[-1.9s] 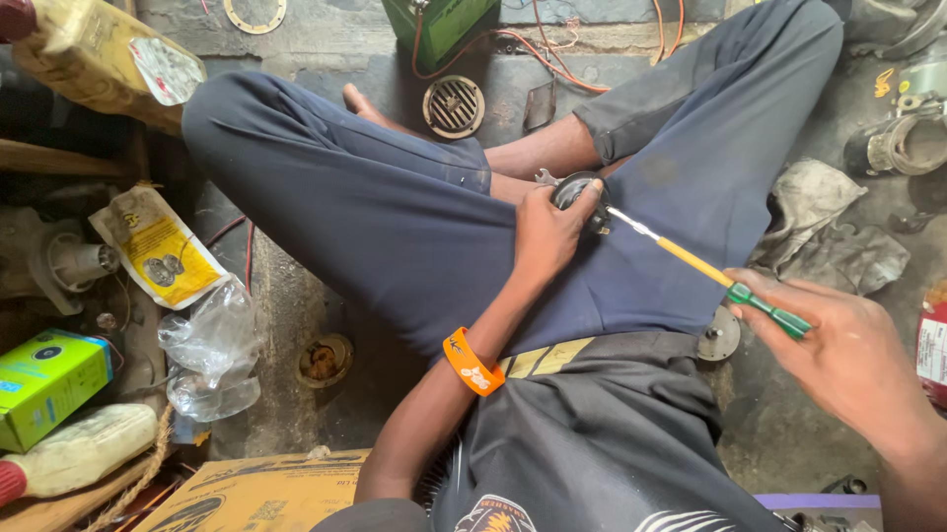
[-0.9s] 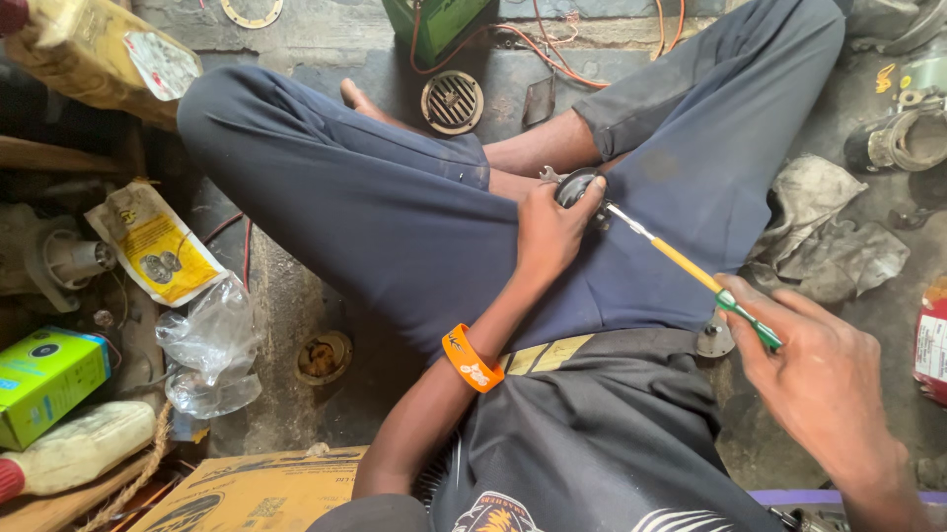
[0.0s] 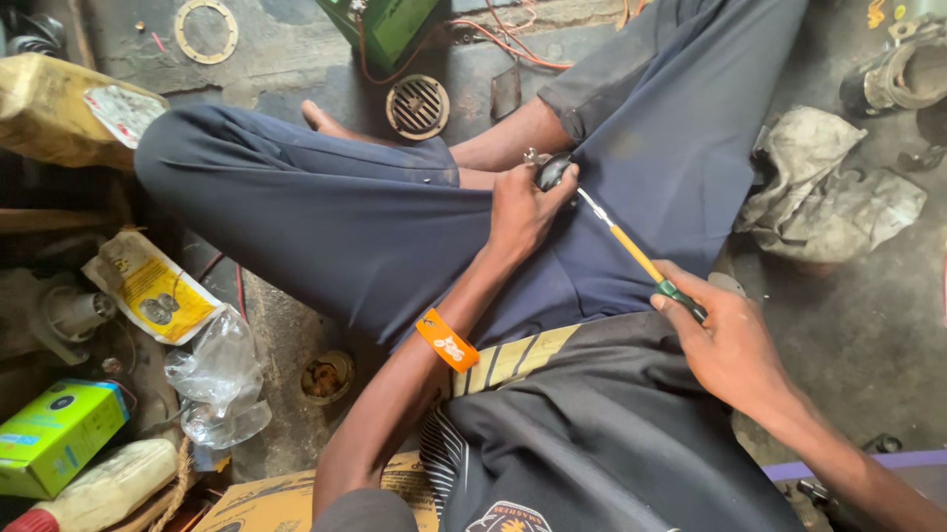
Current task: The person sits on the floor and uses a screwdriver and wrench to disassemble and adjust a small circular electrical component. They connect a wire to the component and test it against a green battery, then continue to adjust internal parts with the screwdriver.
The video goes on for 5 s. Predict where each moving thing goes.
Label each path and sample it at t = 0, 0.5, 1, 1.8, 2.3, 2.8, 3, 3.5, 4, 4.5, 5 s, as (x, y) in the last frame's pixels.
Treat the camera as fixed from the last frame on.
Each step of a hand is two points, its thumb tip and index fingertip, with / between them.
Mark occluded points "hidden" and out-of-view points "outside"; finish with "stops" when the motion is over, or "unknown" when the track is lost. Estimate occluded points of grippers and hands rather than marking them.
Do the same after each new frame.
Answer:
round black horn housing: (556, 176) (557, 178) (561, 173) (555, 173) (557, 170) (554, 172) (555, 159) (557, 160) (563, 157) (562, 163) (562, 174)
green-handled screwdriver with yellow shaft: (645, 262) (645, 264) (659, 259) (678, 240) (671, 236) (659, 242) (660, 232) (658, 238) (651, 234) (643, 235) (646, 249)
small silver wrench: (534, 158) (538, 161) (533, 157) (525, 144) (531, 140) (532, 140) (534, 126) (538, 126) (546, 122) (557, 135) (560, 144)
right hand: (661, 305)/(663, 268) (662, 301)/(650, 267) (691, 280)/(656, 268) (708, 278)/(708, 240) (709, 279)/(708, 243) (689, 275)/(684, 232) (699, 271)/(694, 232) (692, 274)/(686, 234) (687, 272)/(683, 230) (674, 270)/(659, 226) (661, 281)/(658, 246)

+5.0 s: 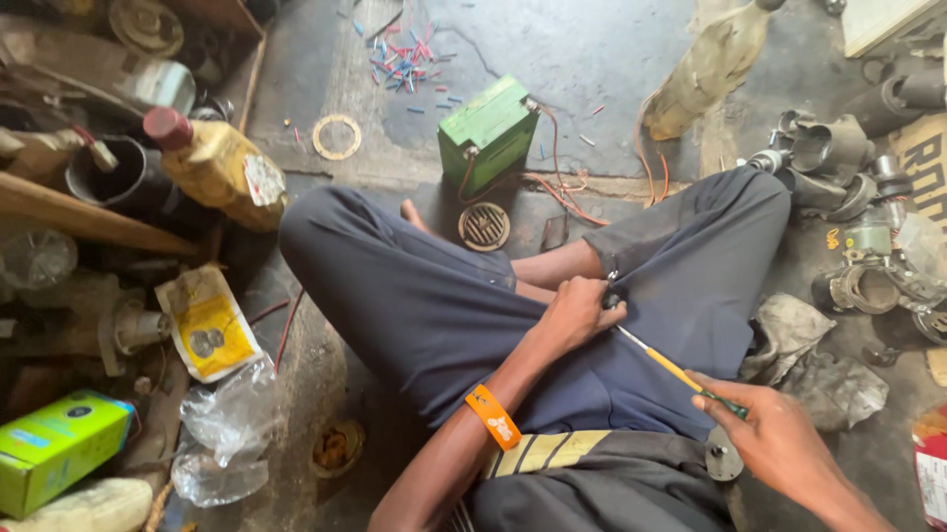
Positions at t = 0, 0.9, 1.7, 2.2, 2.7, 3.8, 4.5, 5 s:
green-handled screwdriver with yellow shaft: (681, 372) (671, 389) (692, 390) (698, 392) (689, 393) stops
right hand: (695, 402)/(691, 372) (697, 413)/(676, 394) (714, 419)/(712, 398) (719, 419)/(718, 402) (714, 422)/(709, 404) (713, 419)/(707, 405) (705, 419)/(708, 402) (704, 421)/(709, 398)

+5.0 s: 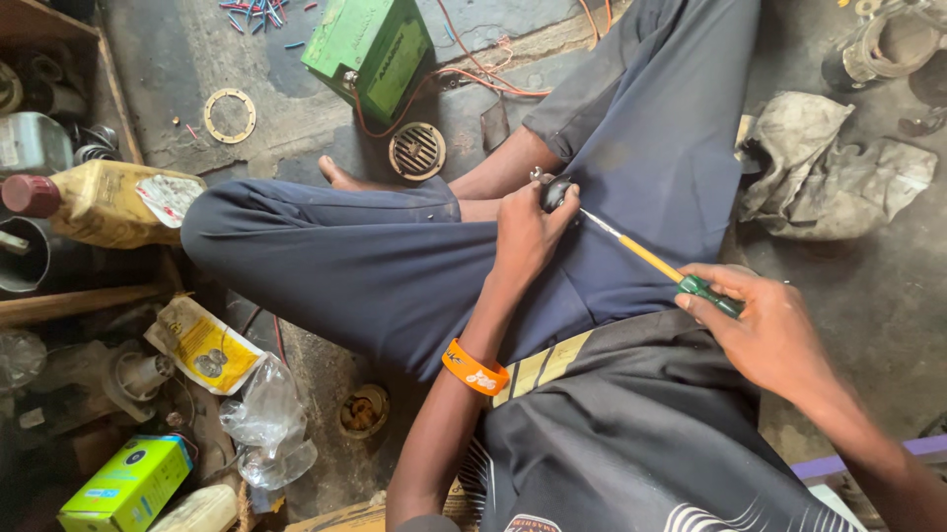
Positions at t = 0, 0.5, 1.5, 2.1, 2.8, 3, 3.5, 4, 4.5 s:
round black horn housing: (558, 197) (561, 199) (552, 199) (550, 197) (544, 198) (546, 189) (516, 150) (570, 222) (628, 276)
green-handled screwdriver with yellow shaft: (661, 266) (661, 269) (664, 275) (666, 272) (650, 285) (663, 288) (589, 327) (441, 420) (441, 420)
small silver wrench: (539, 176) (548, 181) (539, 174) (536, 174) (533, 171) (534, 166) (467, 133) (549, 202) (649, 284)
left hand: (577, 188)/(558, 191) (577, 193)/(561, 197) (568, 197)/(550, 198) (563, 201)/(547, 199) (562, 205)/(546, 203) (563, 187)/(545, 187) (522, 144)/(523, 137) (589, 227)/(581, 216) (642, 297)/(632, 241)
right hand: (680, 298)/(686, 268) (671, 295)/(667, 260) (663, 295)/(645, 276) (671, 291)/(642, 281) (669, 302)/(644, 288) (674, 283)/(646, 267) (647, 330)/(628, 285) (649, 283)/(643, 232) (629, 285)/(640, 278)

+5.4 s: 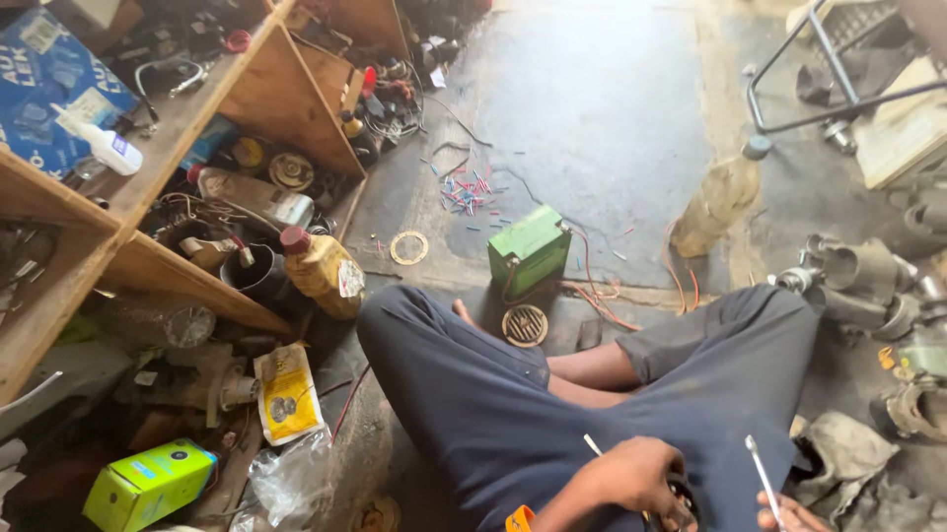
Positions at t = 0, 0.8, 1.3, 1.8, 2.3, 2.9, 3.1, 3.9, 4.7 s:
round black horn housing: (675, 499) (665, 441) (631, 416) (628, 413) (633, 415) (628, 418) (628, 416) (632, 426) (634, 447)
small silver wrench: (765, 483) (736, 470) (712, 459) (619, 463) (622, 447) (615, 446) (614, 449) (622, 449) (676, 456)
left hand: (682, 517)/(678, 480) (653, 400)/(665, 408) (600, 375)/(647, 379) (599, 373)/(651, 373) (605, 376)/(655, 377) (601, 383)/(646, 384) (603, 383)/(647, 382) (620, 393)/(658, 397) (631, 390)/(674, 438)

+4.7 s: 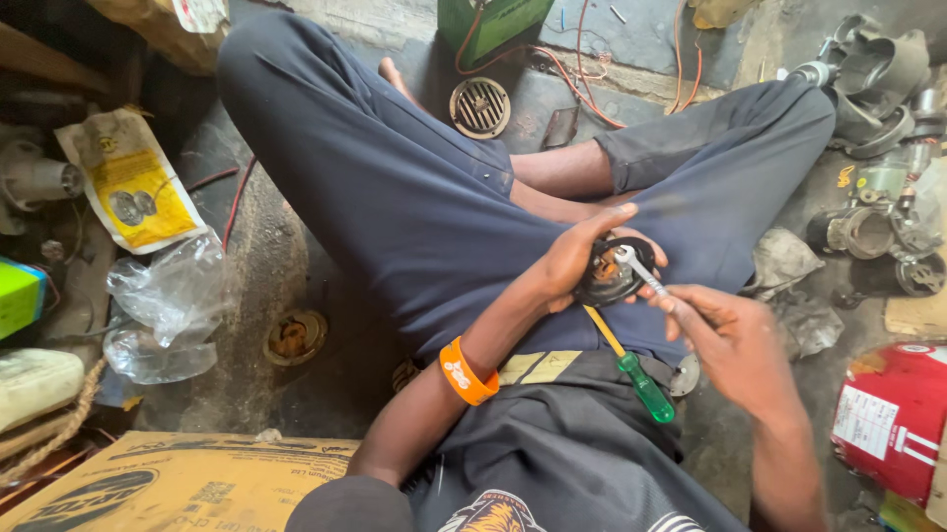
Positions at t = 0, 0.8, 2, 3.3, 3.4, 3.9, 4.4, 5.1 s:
round black horn housing: (613, 270) (623, 253) (625, 277) (629, 243) (617, 249) (605, 238) stops
small silver wrench: (650, 281) (609, 289) (661, 283) (604, 272) (602, 273) (670, 281) (586, 273) (585, 270)
left hand: (630, 207)/(661, 264) (621, 199)/(661, 228) (645, 224)/(668, 266) (625, 203)/(660, 222) (616, 195)/(653, 221) (601, 182)/(638, 208) (599, 182)/(637, 204) (605, 197)/(642, 206)
right hand: (674, 307)/(659, 299) (613, 313)/(595, 306) (687, 311)/(663, 302) (607, 291)/(587, 292) (605, 295)/(584, 300) (673, 300)/(648, 300) (591, 286)/(572, 285) (591, 279)/(570, 275)

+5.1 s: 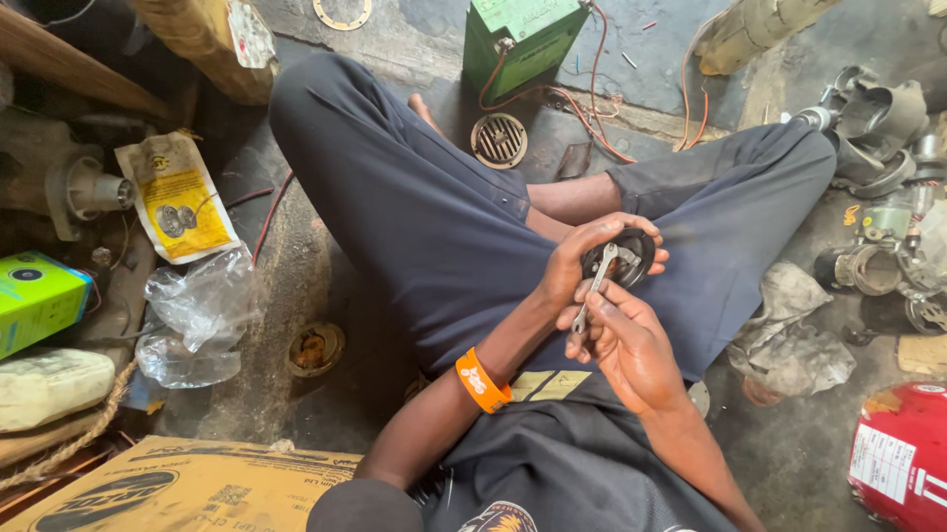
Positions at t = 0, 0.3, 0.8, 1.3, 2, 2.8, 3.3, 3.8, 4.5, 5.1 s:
round black horn housing: (618, 259) (618, 266) (616, 280) (615, 289) (614, 281) (609, 302) (607, 308) (604, 304) (626, 248) (598, 254)
small silver wrench: (593, 290) (593, 297) (608, 299) (629, 303) (616, 306) (661, 300) (655, 297) (644, 293) (619, 289) (644, 322)
left hand: (613, 221)/(648, 231) (613, 227)/(649, 243) (620, 238)/(654, 259) (622, 254)/(652, 276) (620, 235)/(650, 261) (635, 240)/(655, 302) (642, 250)/(643, 318) (632, 265)/(640, 296) (617, 234)/(636, 235) (586, 209)/(628, 217)
right hand: (600, 298)/(579, 294) (590, 305)/(573, 308) (603, 319)/(585, 319) (632, 327)/(612, 314) (622, 323)/(602, 332) (677, 308)/(670, 301) (670, 310)/(667, 290) (663, 297)/(657, 298) (635, 298)/(626, 324) (652, 326)/(621, 323)

